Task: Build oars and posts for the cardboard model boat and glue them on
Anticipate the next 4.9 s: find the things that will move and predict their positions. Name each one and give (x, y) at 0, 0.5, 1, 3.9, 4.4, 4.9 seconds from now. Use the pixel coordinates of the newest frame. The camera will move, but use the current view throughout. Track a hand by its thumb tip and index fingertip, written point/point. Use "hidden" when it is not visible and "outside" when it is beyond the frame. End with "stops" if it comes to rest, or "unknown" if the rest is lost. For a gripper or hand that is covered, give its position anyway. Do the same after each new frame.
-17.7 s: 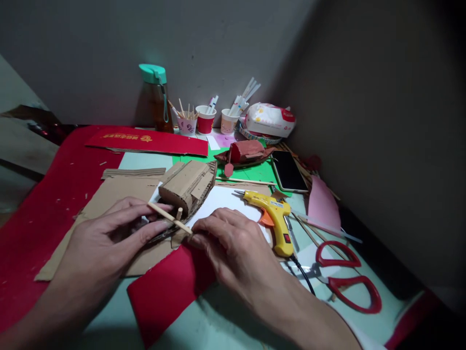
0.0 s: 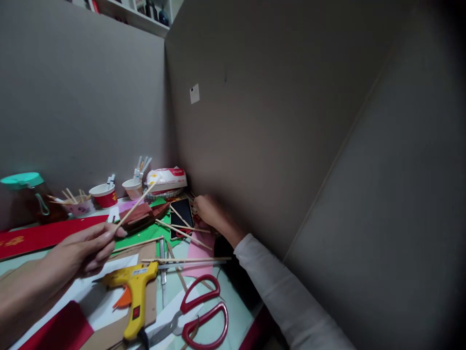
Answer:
long wooden stick: hidden hidden (169, 216) (175, 199) (160, 210) (112, 242)
thin wooden stick: hidden hidden hidden (204, 186) (194, 193) (186, 198)
right hand: (187, 211)/(190, 206) (183, 223)/(186, 217) unknown

